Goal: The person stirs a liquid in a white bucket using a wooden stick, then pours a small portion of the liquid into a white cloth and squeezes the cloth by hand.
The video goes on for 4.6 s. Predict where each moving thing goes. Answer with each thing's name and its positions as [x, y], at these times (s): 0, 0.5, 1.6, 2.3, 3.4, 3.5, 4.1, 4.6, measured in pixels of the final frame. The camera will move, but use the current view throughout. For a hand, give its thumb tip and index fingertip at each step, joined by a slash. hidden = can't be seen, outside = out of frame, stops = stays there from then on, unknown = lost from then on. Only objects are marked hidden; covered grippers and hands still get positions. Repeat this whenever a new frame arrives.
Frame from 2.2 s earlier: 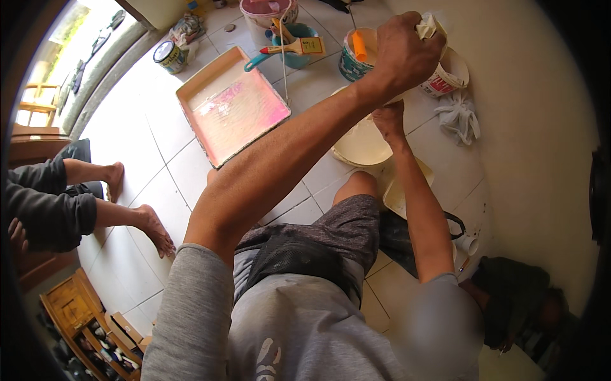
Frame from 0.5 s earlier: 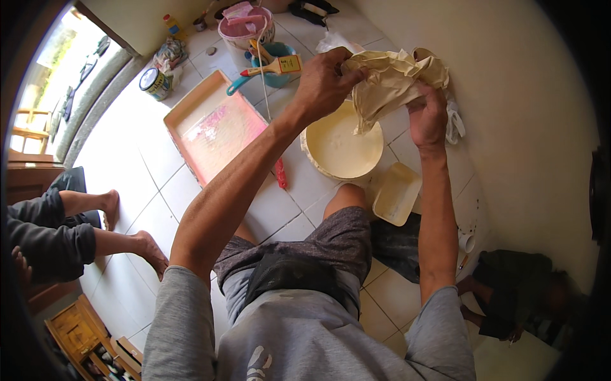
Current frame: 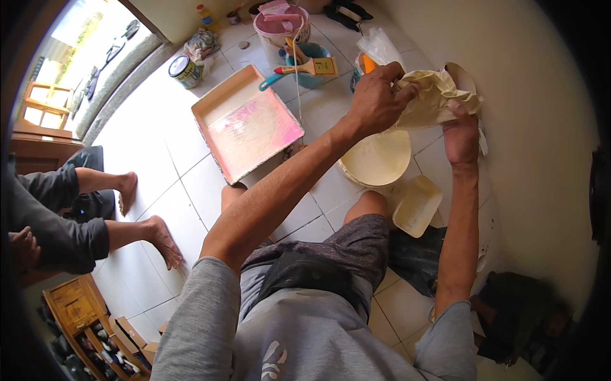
paint-covered plastic bag: [432, 97] [426, 100] [420, 96] [420, 100] [421, 88] [417, 84] [416, 77] [423, 75]
left hand: [416, 87]/[399, 85] [411, 97]/[395, 91] [419, 78]/[419, 77] [411, 71]/[413, 72] [432, 108]/[437, 90] [429, 106]/[438, 90] [434, 91]/[434, 79] [438, 90]/[433, 83]
right hand: [452, 104]/[449, 82] [411, 100]/[419, 92] [457, 88]/[453, 87] [453, 96]/[441, 86] [421, 128]/[424, 89] [410, 129]/[418, 91] [394, 109]/[396, 102] [391, 111]/[392, 110]

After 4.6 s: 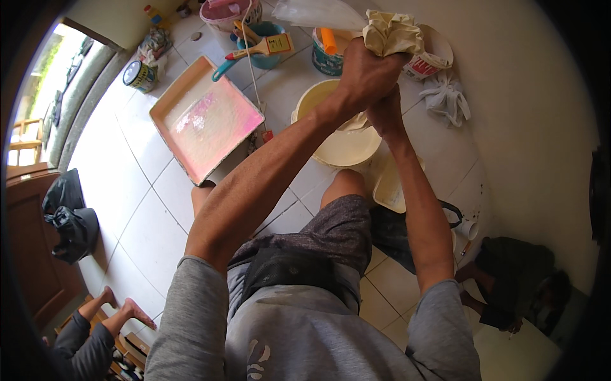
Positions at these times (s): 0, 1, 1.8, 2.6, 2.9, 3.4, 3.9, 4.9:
paint-covered plastic bag: [390, 38] [391, 46] [384, 51] [415, 127] [369, 181] [428, 160] [398, 169] [401, 175]
left hand: [409, 53]/[402, 46] [410, 61]/[403, 56] [401, 69]/[392, 59] [414, 153]/[409, 136] [369, 223]/[376, 202] [401, 196]/[417, 188] [379, 164]/[400, 183] [314, 167]/[342, 162]
right hand: [355, 83]/[356, 82] [347, 91]/[354, 86] [334, 100]/[345, 83] [367, 132]/[367, 109] [376, 126]/[369, 120] [444, 149]/[452, 154] [395, 183]/[398, 179] [361, 87]/[374, 72]

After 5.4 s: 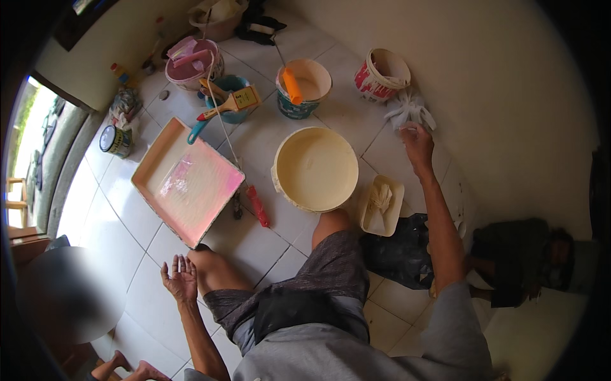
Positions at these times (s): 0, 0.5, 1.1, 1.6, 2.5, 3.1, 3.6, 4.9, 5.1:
wooden stirring stick: [390, 81] [390, 81] [390, 72] [425, 103] [324, 179] [317, 166] [305, 161] [303, 160] [321, 176]
left hand: [162, 263]/[175, 257] [193, 325]/[195, 328] [199, 314]/[199, 317] [192, 300]/[188, 302] [184, 257]/[173, 257] [186, 274]/[173, 272] [218, 310]/[208, 309] [225, 314]/[209, 304] [226, 314]/[211, 304]
right hand: [400, 126]/[404, 124] [406, 78]/[413, 82] [404, 76]/[410, 79] [457, 119]/[451, 121] [331, 174]/[336, 166] [325, 162]/[329, 155] [313, 158]/[315, 151] [309, 158]/[313, 150] [328, 171]/[331, 163]

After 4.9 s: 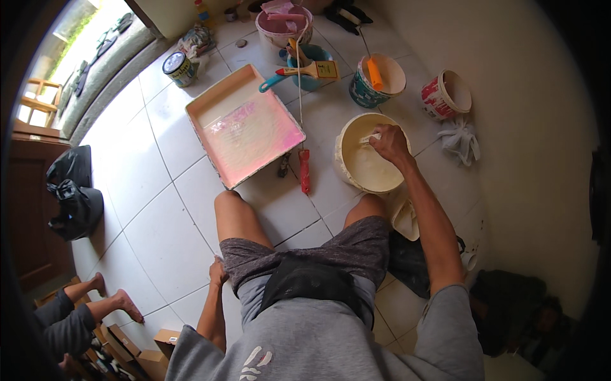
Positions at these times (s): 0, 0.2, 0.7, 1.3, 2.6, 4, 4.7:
wooden stirring stick: [370, 138] [381, 158] [373, 149] [381, 161] [382, 142] [380, 162] [379, 138]
left hand: [225, 269]/[213, 255] [227, 270]/[214, 256] [224, 270]/[212, 256] [225, 271]/[210, 258] [225, 271]/[212, 257] [203, 216]/[197, 211] [330, 131]/[329, 145]
right hand: [370, 141]/[374, 136] [382, 159]/[386, 153] [373, 152]/[376, 145] [384, 165]/[388, 160] [384, 144]/[388, 137] [381, 159]/[386, 155] [383, 140]/[386, 136]

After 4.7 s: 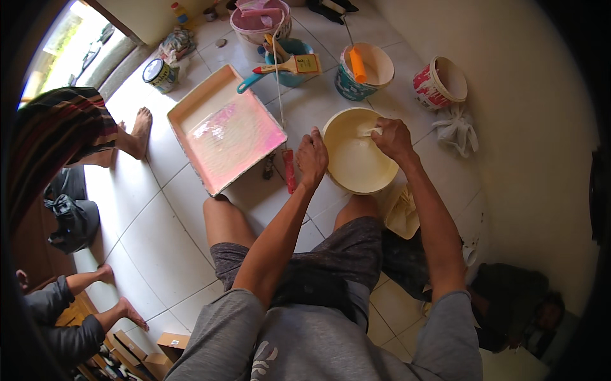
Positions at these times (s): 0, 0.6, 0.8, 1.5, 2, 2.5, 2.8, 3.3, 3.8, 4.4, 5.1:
wooden stirring stick: [369, 132] [350, 145] [360, 131] [369, 161] [352, 143] [371, 160] [371, 154] [381, 145] [354, 160] [373, 168] [369, 174]
right hand: [373, 135]/[377, 130] [352, 147]/[356, 141] [363, 134]/[367, 128] [375, 161]/[379, 156] [356, 144]/[360, 140] [374, 160]/[378, 156] [373, 154]/[377, 149] [383, 146]/[387, 140] [356, 160]/[360, 156] [377, 166]/[382, 161] [369, 173]/[374, 167]

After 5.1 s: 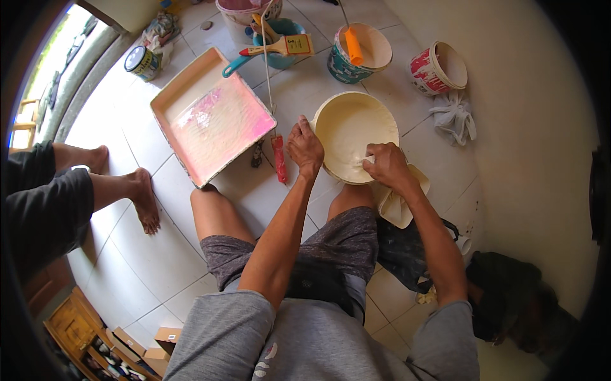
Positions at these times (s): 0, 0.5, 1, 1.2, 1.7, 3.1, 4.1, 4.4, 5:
wooden stirring stick: [365, 162] [366, 149] [344, 126] [359, 117] [363, 151] [372, 159] [350, 134] [350, 117] [348, 134]
right hand: [365, 161]/[370, 155] [369, 149]/[373, 144] [346, 127]/[350, 121] [364, 117]/[367, 111] [364, 152]/[368, 146] [373, 157]/[377, 153] [353, 135]/[356, 129] [352, 119]/[356, 116] [354, 135]/[356, 131]

